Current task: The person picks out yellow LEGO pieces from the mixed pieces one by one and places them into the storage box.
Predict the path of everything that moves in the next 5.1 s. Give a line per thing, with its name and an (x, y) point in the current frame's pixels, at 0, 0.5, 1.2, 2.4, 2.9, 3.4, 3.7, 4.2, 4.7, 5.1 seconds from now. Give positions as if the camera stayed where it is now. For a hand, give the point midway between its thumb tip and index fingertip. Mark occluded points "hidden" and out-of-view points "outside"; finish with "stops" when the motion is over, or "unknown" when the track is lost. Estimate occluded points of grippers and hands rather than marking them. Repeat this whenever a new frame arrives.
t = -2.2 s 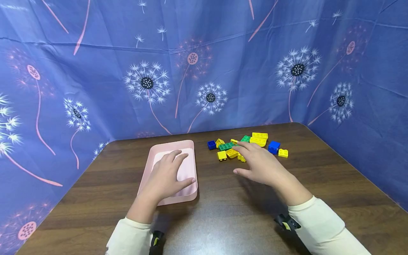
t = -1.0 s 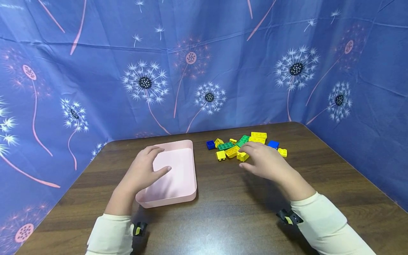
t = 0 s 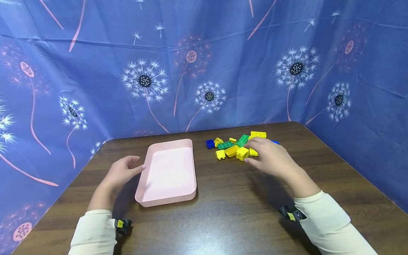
tall yellow LEGO brick: (242, 154) (242, 154) (242, 154) (242, 154) (242, 154) (239, 154) (239, 154) (239, 154) (241, 151) (242, 145)
left hand: (144, 163) (142, 173) stops
right hand: (250, 155) (251, 154) (251, 154) (252, 152) (243, 153) (242, 155) (241, 156) (242, 155) (243, 152) (243, 147)

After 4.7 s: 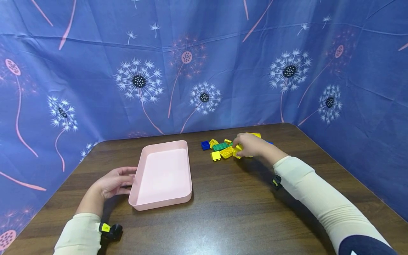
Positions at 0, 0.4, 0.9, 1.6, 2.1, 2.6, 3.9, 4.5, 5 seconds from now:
tall yellow LEGO brick: (237, 152) (238, 146) (229, 145) (200, 148) (182, 151) (168, 159) (161, 169) stops
right hand: (239, 153) (239, 148) (229, 147) (201, 151) (181, 153) (166, 160) (160, 167) (163, 161) (174, 153)

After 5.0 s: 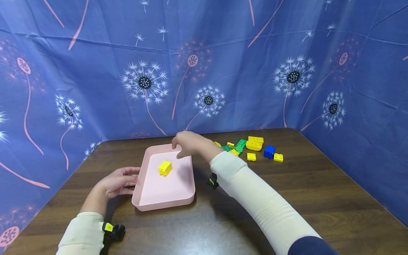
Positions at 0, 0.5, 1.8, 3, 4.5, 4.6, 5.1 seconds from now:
small yellow LEGO brick: (219, 159) (219, 159) (218, 159) (213, 161) (202, 148) (199, 148) (186, 150)
right hand: (178, 155) (192, 153) (220, 159) (216, 165) (204, 151) (202, 151) (188, 153)

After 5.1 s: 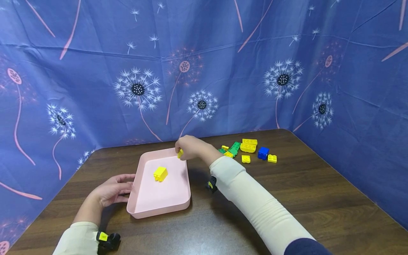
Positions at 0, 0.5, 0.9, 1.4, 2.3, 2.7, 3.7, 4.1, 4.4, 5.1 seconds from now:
small yellow LEGO brick: (180, 154) (172, 158) (173, 163) (176, 168) stops
right hand: (182, 157) (174, 161) (172, 164) (174, 167) (175, 163) (180, 158) (210, 158) (222, 158) stops

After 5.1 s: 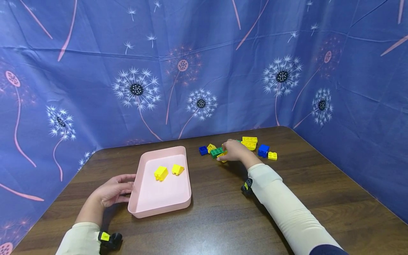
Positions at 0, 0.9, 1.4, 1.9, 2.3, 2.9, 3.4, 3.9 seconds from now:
long yellow LEGO brick: (222, 157) (219, 160) (218, 160) (214, 158) (210, 156) (200, 154) (192, 154) (181, 157)
right hand: (225, 156) (224, 160) (223, 161) (217, 158) (213, 156) (202, 153) (195, 155) (183, 156)

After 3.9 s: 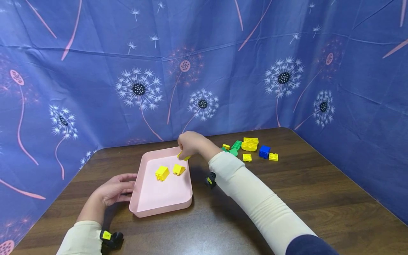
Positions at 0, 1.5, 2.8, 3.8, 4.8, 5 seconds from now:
long yellow LEGO brick: (183, 157) (147, 179) (155, 188) stops
right hand: (185, 156) (148, 183) (166, 170) (207, 165) (241, 157) (246, 159)

